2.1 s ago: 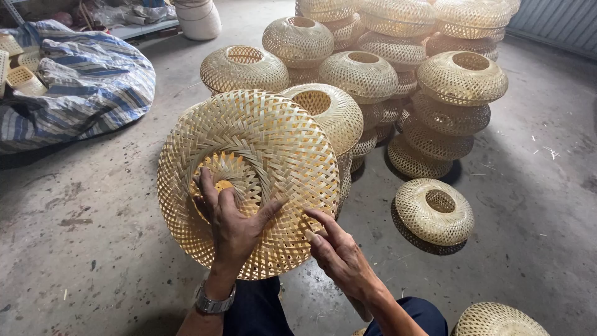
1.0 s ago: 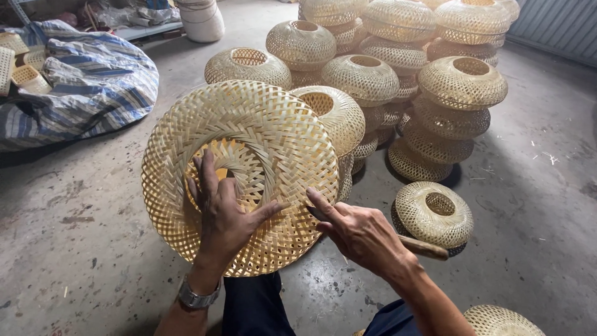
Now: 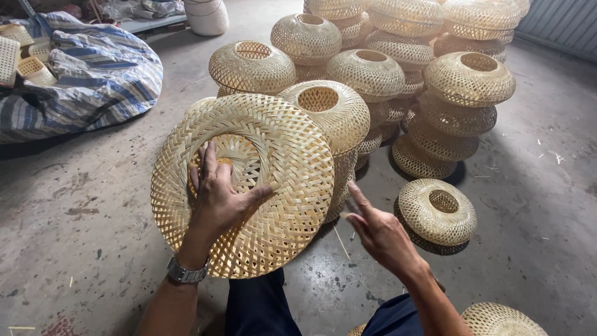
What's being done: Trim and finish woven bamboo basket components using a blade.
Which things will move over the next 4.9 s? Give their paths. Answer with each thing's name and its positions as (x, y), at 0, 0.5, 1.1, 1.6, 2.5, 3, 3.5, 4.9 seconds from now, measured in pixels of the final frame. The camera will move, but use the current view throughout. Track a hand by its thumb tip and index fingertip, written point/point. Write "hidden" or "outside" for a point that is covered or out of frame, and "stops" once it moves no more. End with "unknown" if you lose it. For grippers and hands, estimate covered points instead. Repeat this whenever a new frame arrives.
round woven bamboo basket: (243, 185) (251, 192) (246, 188) (243, 183) (243, 187) (228, 175) (226, 173) (234, 178)
knife with long wooden handle: (396, 245) (369, 250) (372, 247) (382, 248) (364, 236) (389, 241) (389, 242) (389, 235)
left hand: (272, 191)/(232, 175) (267, 181)/(233, 168) (273, 183)/(239, 174) (278, 183)/(236, 162) (271, 185)/(235, 164) (279, 181)/(232, 168) (279, 180)/(232, 165) (279, 182)/(236, 165)
right hand: (350, 219)/(354, 183) (327, 235)/(329, 192) (320, 228)/(326, 185) (314, 233)/(315, 191) (334, 207)/(331, 182) (315, 227)/(309, 189) (315, 227)/(310, 187) (314, 225)/(305, 188)

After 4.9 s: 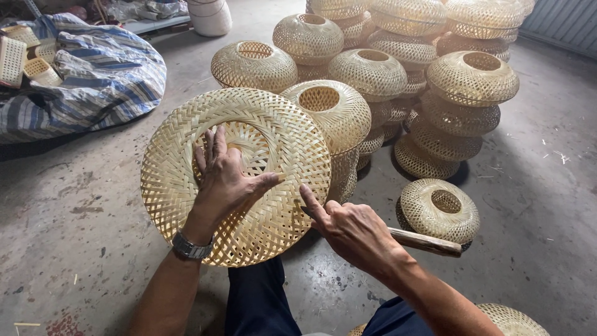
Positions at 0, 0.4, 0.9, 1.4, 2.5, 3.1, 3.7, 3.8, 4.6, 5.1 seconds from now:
round woven bamboo basket: (235, 176) (242, 187) (255, 197) (278, 172) (272, 204) (273, 206) (253, 171) (246, 166) (238, 156) (236, 161)
knife with long wooden handle: (389, 233) (372, 238) (375, 240) (371, 260) (350, 259) (350, 253) (348, 276) (345, 275) (346, 283) (345, 276)
left hand: (280, 180)/(238, 163) (276, 186)/(244, 169) (273, 199)/(248, 186) (283, 190)/(256, 183) (267, 198)/(235, 191) (265, 200)/(235, 193) (264, 193)/(233, 190) stops
right hand: (315, 223)/(305, 186) (318, 228)/(292, 208) (317, 234)/(297, 220) (371, 214)/(367, 193) (317, 228)/(323, 214) (311, 235)/(315, 217) (321, 233)/(334, 201) (319, 233)/(334, 200) (321, 225)/(334, 193) (324, 221)/(330, 195)

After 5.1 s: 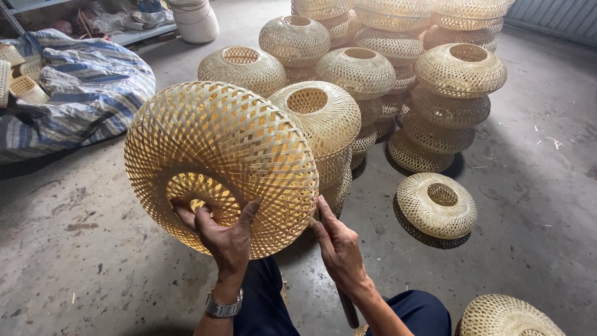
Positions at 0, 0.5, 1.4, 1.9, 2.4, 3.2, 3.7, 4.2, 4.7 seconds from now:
round woven bamboo basket: (221, 170) (214, 159) (215, 169) (229, 164) (244, 171) (253, 177) (260, 182) (263, 189) (264, 179)
knife with long wooden handle: (340, 278) (339, 261) (333, 264) (348, 259) (380, 254) (392, 233) (396, 236) (395, 232) (393, 227)
left hand: (256, 202)/(222, 203) (256, 205)/(219, 205) (256, 200)/(211, 200) (272, 190)/(221, 176) (265, 193)/(224, 164) (277, 189)/(245, 162) (282, 187)/(259, 164) (278, 187)/(253, 174) (288, 195)/(260, 170)
right hand: (316, 224)/(321, 197) (308, 233)/(321, 190) (305, 222)/(312, 192) (314, 228)/(309, 201) (335, 234)/(333, 194) (325, 234)/(293, 214) (326, 237)/(298, 222) (335, 232)/(305, 215) (346, 204)/(338, 172)

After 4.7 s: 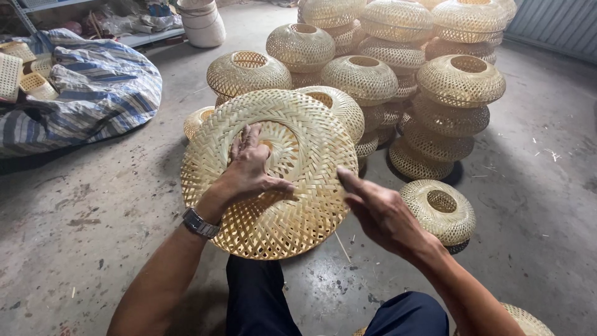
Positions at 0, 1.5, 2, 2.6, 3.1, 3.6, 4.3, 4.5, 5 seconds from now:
round woven bamboo basket: (269, 175) (282, 183) (268, 184) (265, 181) (268, 183) (262, 181) (264, 182) (265, 182) (272, 180)
knife with long wooden handle: (392, 219) (409, 239) (387, 251) (387, 247) (378, 249) (396, 238) (362, 235) (358, 235) (380, 234)
left hand: (292, 190)/(265, 166) (291, 217)/(282, 175) (291, 193)/(264, 176) (287, 188)/(259, 174) (290, 191)/(263, 171) (285, 191)/(256, 174) (293, 192)/(258, 180) (292, 189)/(260, 178) (285, 187)/(259, 173)
right hand: (347, 197)/(340, 166) (338, 250)/(310, 236) (328, 246)/(320, 208) (332, 244)/(329, 201) (322, 250)/(308, 213) (360, 204)/(369, 178) (314, 233)/(317, 219) (314, 237)/(318, 219) (354, 202)/(358, 182)

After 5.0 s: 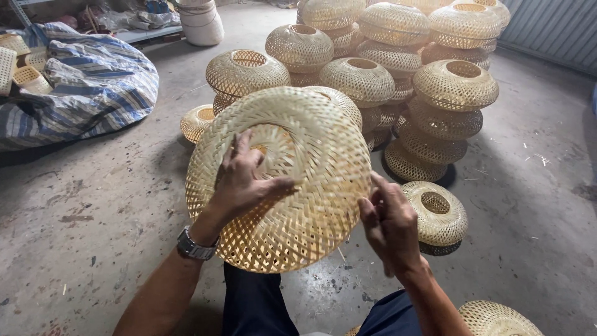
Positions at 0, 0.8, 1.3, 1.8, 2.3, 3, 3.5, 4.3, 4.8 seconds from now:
round woven bamboo basket: (278, 179) (266, 176) (263, 171) (244, 170) (244, 174) (251, 172) (262, 176) (281, 180) (285, 178)
knife with long wooden handle: (384, 233) (348, 262) (348, 254) (354, 253) (353, 250) (350, 244) (374, 248) (389, 219) (383, 225)
left hand: (292, 186)/(264, 172) (288, 193)/(254, 189) (273, 184)/(244, 182) (272, 183)/(234, 181) (272, 184)/(234, 181) (280, 186)/(242, 182) (285, 180)/(244, 169) (281, 184)/(255, 161) (277, 181)/(263, 163)
right hand: (359, 202)/(363, 182) (325, 219)/(353, 187) (338, 214)/(352, 184) (326, 217)/(339, 187) (320, 217)/(332, 183) (321, 212)/(320, 186) (358, 215)/(370, 193) (345, 211)/(345, 193) (341, 217)/(343, 194)

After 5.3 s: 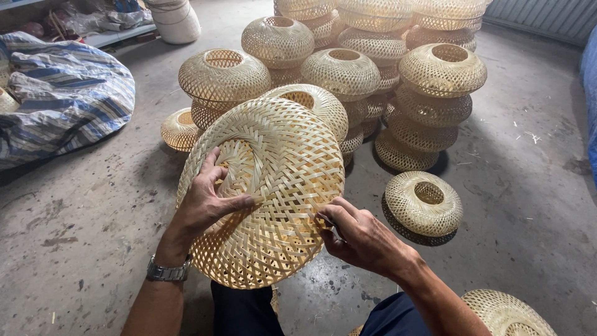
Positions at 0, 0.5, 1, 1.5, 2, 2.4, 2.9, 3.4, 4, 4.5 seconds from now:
round woven bamboo basket: (260, 192) (266, 166) (262, 173) (245, 169) (240, 177) (236, 175) (229, 185) (217, 185) (216, 191) (209, 198)
knife with long wooden handle: (362, 241) (353, 252) (340, 259) (340, 259) (331, 259) (340, 263) (332, 255) (337, 253) (330, 253) (313, 244)
left hand: (251, 202)/(238, 177) (230, 176)/(234, 171) (246, 183)/(234, 171) (249, 189)/(226, 178) (251, 185)/(219, 183) (251, 192)/(216, 191) (253, 196)/(221, 196) (258, 198)/(218, 202) (260, 210)/(220, 205) (270, 216)/(227, 210)
right hand: (321, 234)/(318, 212) (337, 218)/(339, 192) (316, 225)/(323, 196) (316, 222)/(326, 197) (305, 224)/(312, 196) (312, 234)/(314, 206) (307, 215)/(314, 194) (323, 215)/(327, 194) (299, 223)/(309, 188) (277, 221)/(286, 186)

